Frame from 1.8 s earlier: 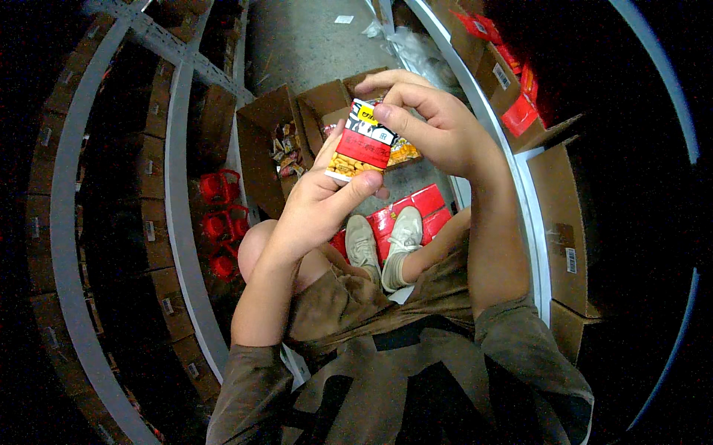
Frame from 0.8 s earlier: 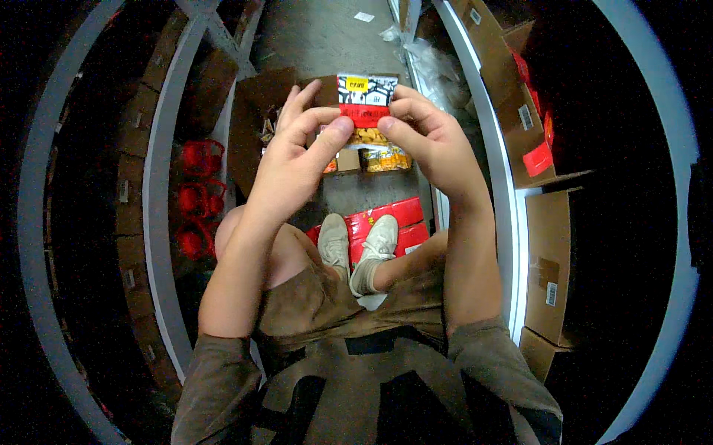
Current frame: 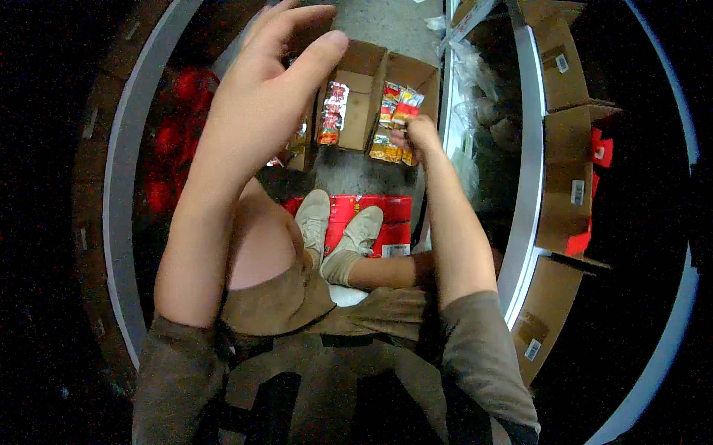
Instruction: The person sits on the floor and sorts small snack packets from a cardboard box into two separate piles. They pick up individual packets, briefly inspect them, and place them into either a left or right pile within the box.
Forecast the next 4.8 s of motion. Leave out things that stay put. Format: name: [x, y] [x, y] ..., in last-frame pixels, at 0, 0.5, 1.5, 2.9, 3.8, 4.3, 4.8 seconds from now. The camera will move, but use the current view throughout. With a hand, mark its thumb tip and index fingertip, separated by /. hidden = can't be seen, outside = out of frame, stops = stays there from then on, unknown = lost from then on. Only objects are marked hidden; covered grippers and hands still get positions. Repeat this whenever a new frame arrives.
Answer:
red-banded seed snack packet: [407, 108] [399, 123] hidden hidden hidden hidden hidden
brown-banded seed snack packet: hidden hidden hidden [462, 127] [457, 103] [453, 107] [464, 107]
left hand: [327, 41]/[318, 15] [317, 48]/[318, 17] [263, 137]/[256, 130] [453, 124]/[460, 108] [437, 117]/[428, 108] [435, 119]/[425, 112] [439, 130]/[425, 121]
right hand: [401, 116]/[394, 115] [398, 133]/[396, 138] [393, 105]/[395, 115] [505, 116]/[470, 112] [473, 122]/[460, 120] [485, 115]/[460, 115] [489, 117]/[468, 111]

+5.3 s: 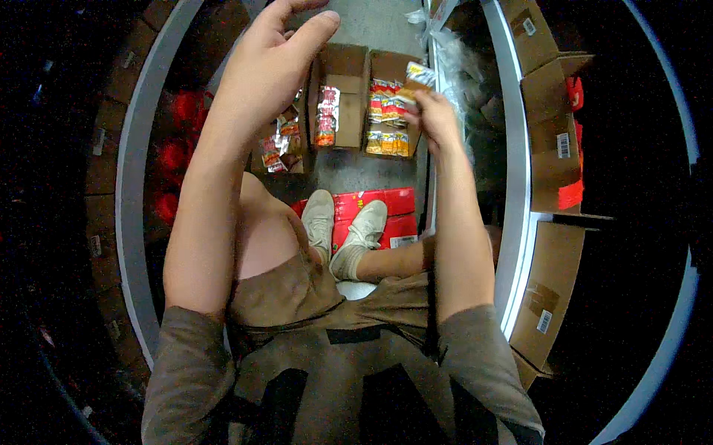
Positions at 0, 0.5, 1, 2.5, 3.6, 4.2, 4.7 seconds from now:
brown-banded seed snack packet: [416, 85] [392, 144] [393, 138] hidden hidden hidden hidden
gold-banded seed snack packet: hidden hidden hidden [407, 64] [379, 105] [421, 64] [392, 140]
left hand: [336, 18]/[332, 7] [317, 17]/[305, 13] [257, 41]/[255, 38] [375, 77]/[382, 82] [365, 89]/[362, 96] [365, 89]/[362, 81] [348, 84]/[344, 66]
right hand: [416, 91]/[412, 92] [386, 150]/[389, 150] [392, 140]/[402, 141] [437, 91]/[429, 78] [396, 97]/[379, 98] [429, 80]/[420, 75] [393, 138]/[398, 138]

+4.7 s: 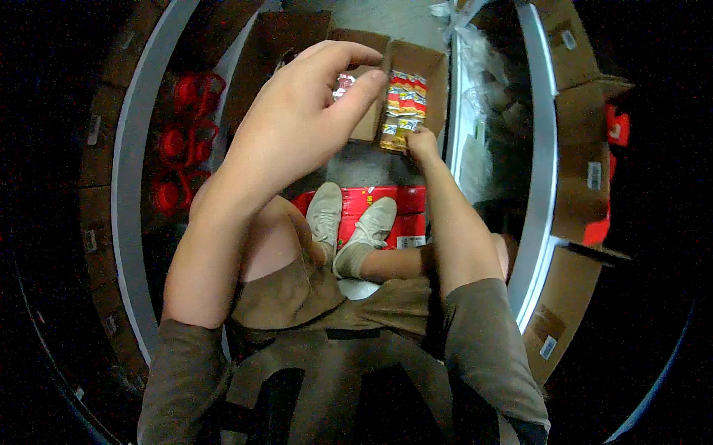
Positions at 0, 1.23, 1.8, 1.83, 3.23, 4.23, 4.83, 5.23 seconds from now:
silver and orange fish snack pouch: hidden hidden hidden hidden [280, 77] [472, 111] [418, 89] [369, 68]
left hand: [377, 80]/[372, 57] [306, 52]/[289, 29] [277, 114]/[267, 105] [278, 124]/[268, 114] [262, 80]/[264, 72] [413, 88]/[412, 84] [402, 86]/[387, 79] [355, 86]/[350, 81]
right hand: [407, 133]/[411, 133] [394, 115]/[411, 106] [440, 130]/[469, 109] [440, 132]/[470, 110] [424, 114]/[437, 100] [452, 110]/[437, 105] [442, 102]/[441, 101] [459, 96]/[461, 89]

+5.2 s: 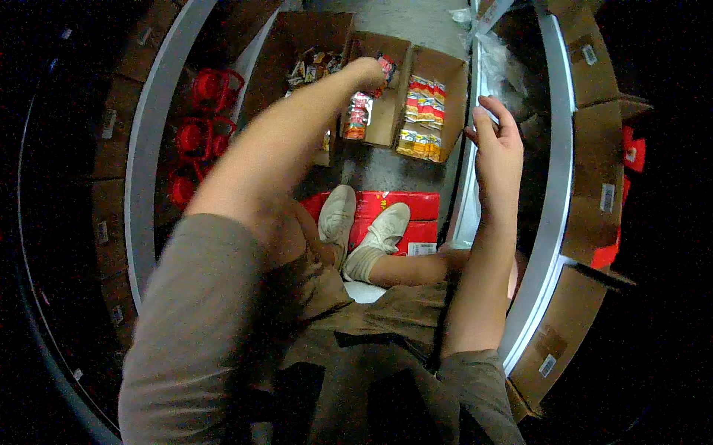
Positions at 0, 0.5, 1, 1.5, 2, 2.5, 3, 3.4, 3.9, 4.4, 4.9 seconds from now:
silver and orange fish snack pouch: [384, 73] [381, 129] [383, 130] [383, 130] [383, 130] [383, 130] [383, 130] [383, 130] [383, 130] [383, 130] hidden
silver and orange fish snack pouch: [293, 146] [293, 146] [293, 146] [293, 146] [285, 150] [493, 77] [486, 120] [493, 136] [499, 149] [386, 90] [380, 131]
left hand: [371, 91]/[366, 85] [376, 130]/[372, 129] [391, 65]/[386, 64] [300, 126]/[298, 117] [276, 146]/[282, 133] [449, 81]/[441, 84] [457, 100]/[460, 94] [466, 118]/[468, 105] [468, 130]/[471, 117] [376, 94]/[367, 79] [362, 136]/[361, 133]
right hand: [473, 108]/[476, 99] [462, 107]/[464, 98] [459, 108]/[463, 97] [456, 109]/[462, 96] [441, 102]/[446, 92] [485, 109]/[467, 98] [481, 121]/[467, 104] [485, 123]/[474, 103] [484, 128]/[476, 105] [497, 117]/[494, 106] [480, 108]/[473, 102]

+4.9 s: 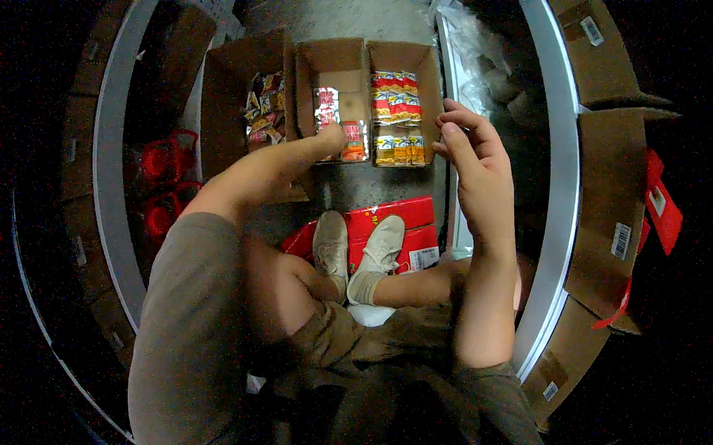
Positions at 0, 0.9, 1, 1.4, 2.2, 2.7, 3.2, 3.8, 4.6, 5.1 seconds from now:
silver and orange fish snack pouch: hidden hidden hidden hidden hidden hidden hidden [234, 80] [431, 160] [412, 173]
silver and orange fish snack pouch: hidden hidden hidden hidden hidden hidden hidden [234, 80] [437, 96] [419, 107]
left hand: [336, 148]/[335, 145] [336, 125]/[337, 115] [339, 132]/[338, 122] [348, 149]/[347, 140] [362, 121]/[362, 117] [267, 121]/[266, 128] [259, 123]/[259, 129] [214, 86]/[211, 84] [401, 126]/[381, 85] [412, 137]/[402, 96]
right hand: [450, 125]/[440, 115] [435, 129]/[425, 118] [433, 129]/[422, 119] unknown

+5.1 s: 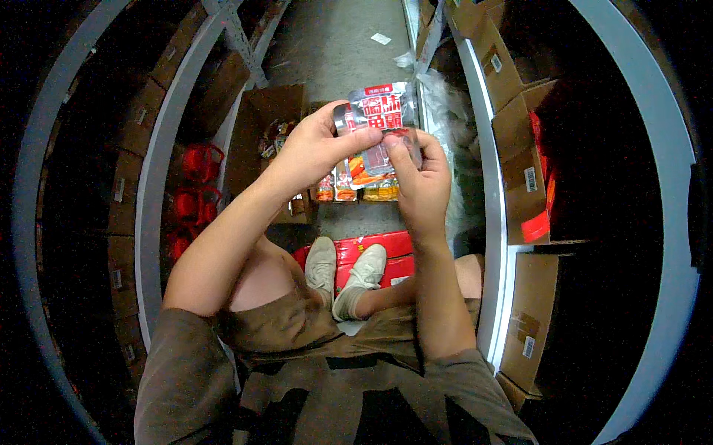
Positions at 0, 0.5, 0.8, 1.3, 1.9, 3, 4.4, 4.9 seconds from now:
silver and orange fish snack pouch: [377, 155] [376, 144] [367, 132] [381, 134] [370, 125] [336, 177] hidden hidden
silver and orange fish snack pouch: [379, 118] [381, 128] [369, 128] [388, 133] [407, 136] [427, 136] [400, 138] [398, 155]
left hand: [374, 129]/[372, 116] [361, 111]/[380, 110] [362, 117]/[373, 113] [378, 128]/[375, 116] [366, 117]/[362, 114] [336, 168]/[329, 167] [393, 128]/[393, 132] [380, 126]/[394, 140]
right hand: [396, 142]/[396, 136] [376, 171]/[384, 153] [386, 165]/[403, 135] [407, 142]/[408, 134] [428, 136]/[413, 130] [444, 136]/[437, 135] [420, 143]/[411, 151] [432, 140]/[408, 148]

